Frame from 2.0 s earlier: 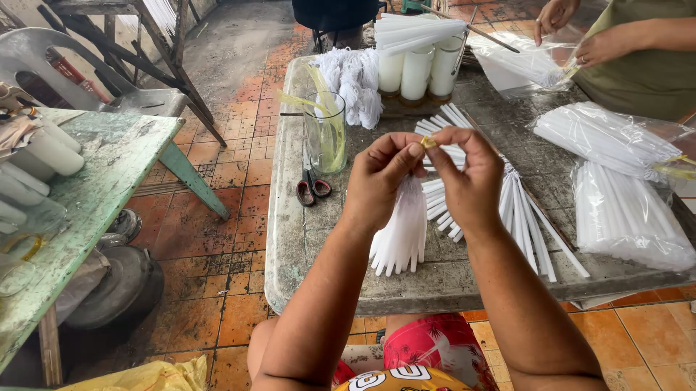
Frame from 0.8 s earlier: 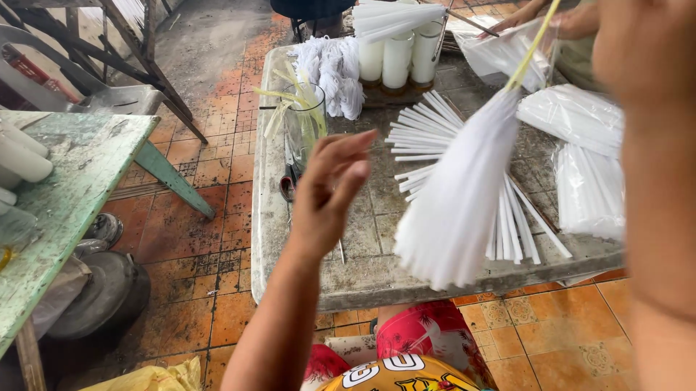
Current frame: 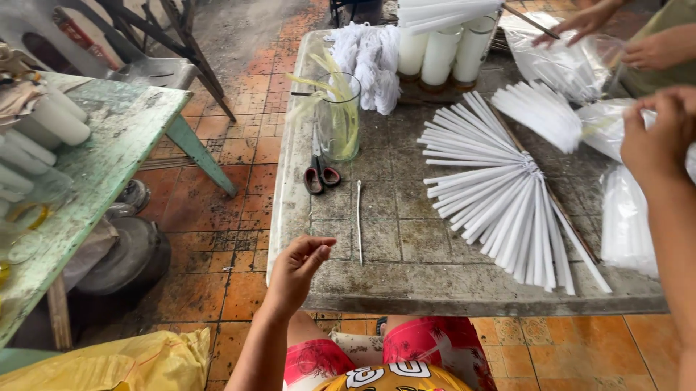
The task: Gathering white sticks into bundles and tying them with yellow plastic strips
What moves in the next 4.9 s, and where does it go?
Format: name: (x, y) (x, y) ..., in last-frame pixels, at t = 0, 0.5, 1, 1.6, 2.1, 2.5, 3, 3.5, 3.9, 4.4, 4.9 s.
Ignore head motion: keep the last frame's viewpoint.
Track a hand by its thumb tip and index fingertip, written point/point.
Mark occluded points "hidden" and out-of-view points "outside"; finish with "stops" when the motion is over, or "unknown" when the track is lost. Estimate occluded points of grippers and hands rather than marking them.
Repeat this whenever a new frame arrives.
tied bundle of white sticks: (541, 114) (568, 110) (568, 110) (568, 110) (568, 110) hidden hidden hidden hidden hidden hidden
long metal needle: (359, 222) (359, 222) (359, 222) (359, 222) (359, 222) (366, 219) (387, 247) (436, 249) (420, 231) (416, 227) (412, 228)
yellow plastic strip: hidden (318, 100) (388, 208) (328, 327) (270, 328) (327, 277) (339, 313) (370, 316) (388, 233) (404, 221) (409, 216)
left hand: (327, 248)/(334, 242) (299, 107)/(289, 107) (394, 253)/(391, 222) (304, 289)/(323, 258) (355, 275)/(354, 274) (340, 258)/(339, 257) (365, 218)/(365, 218) (404, 239)/(400, 243) (390, 221)/(389, 220) (397, 205)/(396, 206) (400, 203)/(399, 204)
right hand: (632, 107)/(640, 107) (548, 197)/(557, 175) (372, 250)/(370, 241) (380, 277)/(379, 276) (360, 264)/(365, 269) (383, 217)/(390, 215) (404, 252)/(398, 239) (403, 243)/(405, 238) (423, 228)/(406, 219) (419, 231)/(403, 229) (415, 231)/(401, 226)

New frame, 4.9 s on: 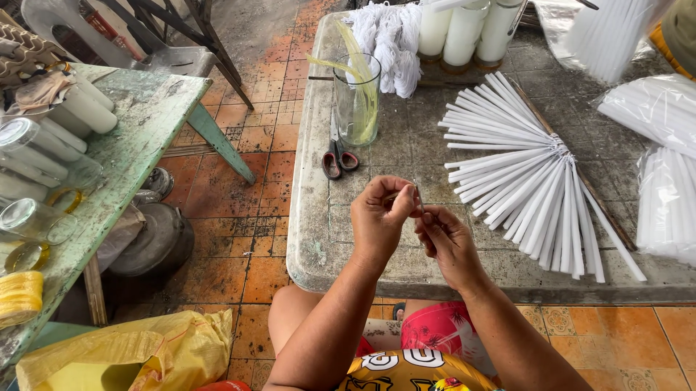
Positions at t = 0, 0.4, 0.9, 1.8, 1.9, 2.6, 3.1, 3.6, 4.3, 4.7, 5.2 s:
bunch of white sticks with string loops: (520, 173) (520, 173) (520, 173) (526, 167) (525, 169) (584, 165) (538, 197) (518, 209) (463, 218) (461, 207) (473, 209)
long wooden rod: (565, 152) (565, 152) (565, 152) (568, 138) (570, 140) (632, 106) (621, 149) (604, 174) outside (557, 179) (569, 176)
long metal needle: (421, 210) (420, 209) (378, 195) (401, 185) (401, 185) (401, 185) (401, 185) (401, 185) (396, 183) (393, 182) (403, 157)
yellow plastic strip: (415, 195) (392, 248) (359, 223) (359, 172) (363, 165) (344, 224) (344, 224) (344, 224) (344, 224) (340, 221) (335, 219)
left hand: (411, 187)/(411, 189) (413, 188)/(409, 185) (360, 173)/(357, 163) (395, 211)/(390, 186) (395, 208)/(386, 180) (393, 203)/(382, 175) (435, 113)/(435, 89) (396, 150)/(397, 141) (505, 160)/(503, 147) (372, 173)/(370, 177) (354, 162)/(351, 162)
right hand: (428, 216)/(413, 212) (421, 218)/(410, 212) (390, 208)/(392, 202) (592, 178)/(597, 178) (593, 179)/(596, 178) outside (686, 164)/(693, 150) (635, 178)/(633, 162) (549, 181)/(543, 150) (619, 190)/(634, 185) (629, 193)/(642, 188)

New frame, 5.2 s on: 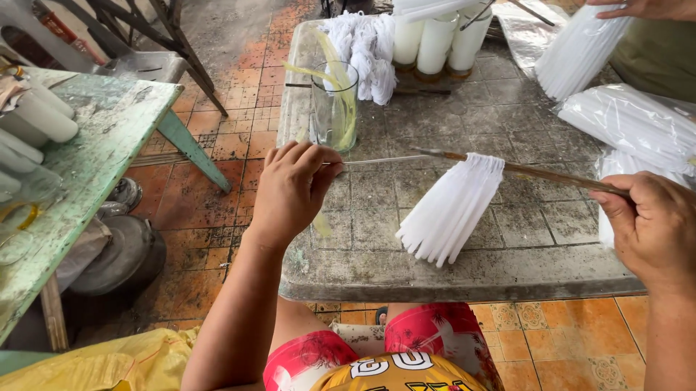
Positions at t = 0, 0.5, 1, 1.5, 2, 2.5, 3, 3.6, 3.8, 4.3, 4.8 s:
bunch of white sticks with string loops: (454, 209) (451, 207) (433, 206) (426, 199) (384, 165) (380, 161) (408, 190) (461, 185) (459, 166) (438, 138) (424, 136)
long wooden rod: (544, 174) (543, 173) (539, 171) (554, 170) (514, 139) (497, 126) (531, 96) stops
long metal needle: (386, 160) (405, 160) (419, 152) (455, 145) (421, 90) (409, 90) (453, 138) (519, 132) (502, 102) (462, 73) (458, 63)
yellow plastic strip: (322, 223) (333, 240) (364, 207) (359, 209) (354, 212) (345, 213) (337, 231) (385, 206) (397, 199) (401, 176) (394, 170)
left hand: (339, 165)/(336, 165) (361, 158)/(355, 161) (392, 154)/(369, 107) (400, 156)/(399, 152) (368, 116)/(368, 116) (366, 115)/(363, 118) (405, 137)/(406, 123) (462, 123)/(463, 105) (457, 104)/(458, 93) (424, 84)/(423, 73) (416, 81)/(414, 73)
right hand: (595, 189)/(606, 183) (593, 187)/(605, 181) (563, 183)/(575, 172) (599, 196)/(587, 168) outside (485, 159)/(498, 136) (458, 158)/(454, 129) (453, 169)/(452, 140) (464, 143)/(506, 118) (490, 115)/(501, 98) (428, 134)/(439, 127)

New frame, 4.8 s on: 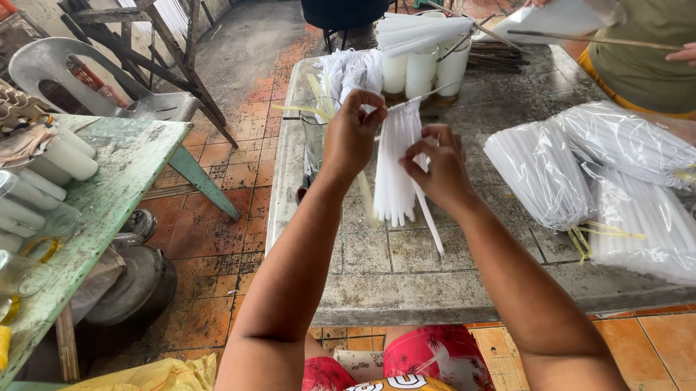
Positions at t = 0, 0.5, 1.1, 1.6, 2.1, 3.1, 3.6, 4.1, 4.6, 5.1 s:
bunch of white sticks with string loops: (398, 163) (395, 155) (410, 138) (411, 123) (420, 93) (439, 112) (428, 89) (425, 124) (423, 129) (402, 149)
long metal needle: (423, 97) (418, 88) (432, 58) (439, 49) (447, 29) (478, 39) (464, 10) (459, 52) (456, 61) (422, 81)
yellow plastic strip: (367, 195) (371, 189) (373, 166) (379, 154) (381, 132) (395, 142) (398, 131) (384, 157) (382, 165) (342, 174)
single white stick: hidden hidden hidden hidden hidden hidden (461, 120) (501, 158) hidden hidden
left hand: (385, 115)/(383, 108) (383, 104)/(380, 97) (400, 70)/(399, 68) (406, 52)/(404, 45) (412, 30)/(413, 17) (434, 41)/(436, 27) (421, 25)/(422, 13) (416, 68)/(419, 62) (415, 77)/(418, 71) (387, 57)/(403, 55)
right hand: (403, 161)/(413, 154) (411, 126)/(419, 125) (408, 83)/(417, 85) (425, 90)/(442, 97) (436, 99)/(455, 71) (450, 57)/(455, 58) (476, 69)/(480, 71) (502, 53)/(502, 57) (500, 49)/(504, 54) (410, 93)/(404, 94)

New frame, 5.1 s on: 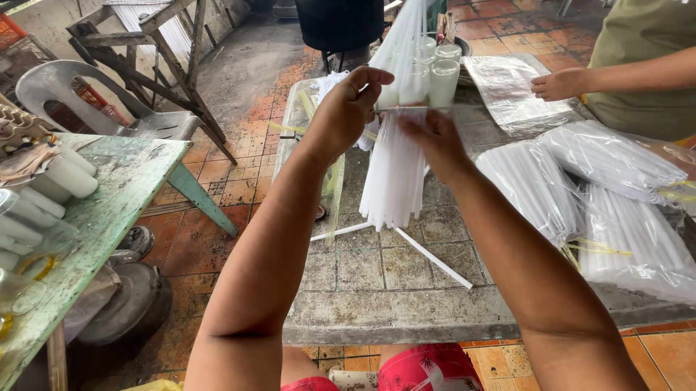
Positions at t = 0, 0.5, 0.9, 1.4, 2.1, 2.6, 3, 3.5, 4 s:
bunch of white sticks with string loops: (394, 171) (367, 190) (327, 245) (335, 251) (331, 253) (327, 257) (318, 283) (328, 258) (353, 240)
long metal needle: (411, 108) (393, 127) (361, 188) (369, 197) (362, 202) (359, 206) (332, 238) (363, 198) (389, 177)
yellow plastic strip: (336, 195) (305, 236) (281, 290) (295, 308) (295, 310) (290, 318) (284, 346) (297, 310) (324, 279)
single white stick: (434, 258) (434, 258) (410, 242) (454, 208) (442, 222) (437, 236) (308, 311) (344, 287) hidden
single white stick: (337, 232) (337, 232) (337, 232) (337, 232) (337, 232) (337, 232) (323, 247) (410, 197) (464, 207)
left hand: (378, 85)/(392, 83) (348, 139)/(350, 125) (319, 200)/(322, 192) (323, 217)/(326, 207) (316, 223)/(320, 217) (313, 229)/(317, 221) (287, 266)/(291, 251) (318, 224)/(320, 212) (346, 198)/(350, 189)
right hand: (399, 119)/(395, 119) (390, 165)/(386, 147) (418, 252)/(426, 248) (474, 234)/(470, 215) (463, 247)/(459, 226) (452, 255)/(445, 237) (366, 257)/(356, 256) (442, 227)/(440, 212) (499, 242)/(494, 214)

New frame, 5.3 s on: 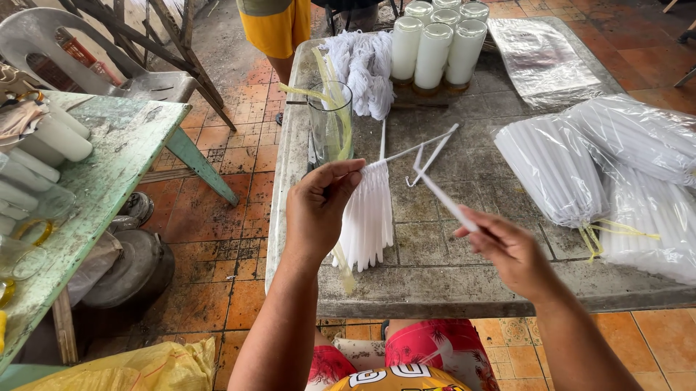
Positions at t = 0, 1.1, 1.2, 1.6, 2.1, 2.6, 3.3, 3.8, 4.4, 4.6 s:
bunch of white sticks with string loops: (365, 217) (363, 220) (365, 221) (370, 222) (372, 223) (374, 223) (338, 248) (341, 246) (358, 234) (361, 235)
long metal needle: (407, 151) (400, 157) (401, 160) (406, 159) (413, 157) (415, 158) (368, 184) (382, 181) (400, 162) (398, 161)
yellow plastic strip: (344, 267) (338, 272) (339, 274) (341, 276) (340, 278) (342, 279) (308, 306) (304, 305) (329, 293) (333, 293)
single white stick: (449, 203) (389, 206) (397, 209) hidden hidden hidden hidden hidden hidden hidden
single white stick: (437, 151) (464, 198) (477, 184) (482, 172) (496, 218) (496, 216) (346, 278) hidden hidden hidden
single white stick: (383, 142) (383, 142) (383, 142) (383, 142) (383, 142) (383, 142) (383, 142) (422, 158) (535, 181) (534, 189)
left hand: (358, 175)/(362, 163) (350, 183)/(354, 171) (351, 185)/(354, 172) (355, 186)/(360, 174) (362, 179)/(369, 170) (364, 178)/(370, 171) (315, 214)/(320, 200) (330, 206)/(334, 194) (349, 188)/(354, 178) (350, 187)/(355, 177)
right hand: (476, 242)/(462, 211) (411, 191)/(413, 187) (430, 165)/(433, 163) (499, 110)/(499, 78) (472, 132)/(460, 128) (473, 139)/(461, 133) (390, 149)/(392, 149) (434, 162)/(439, 162) (567, 190)/(553, 166) (566, 196)/(550, 173)

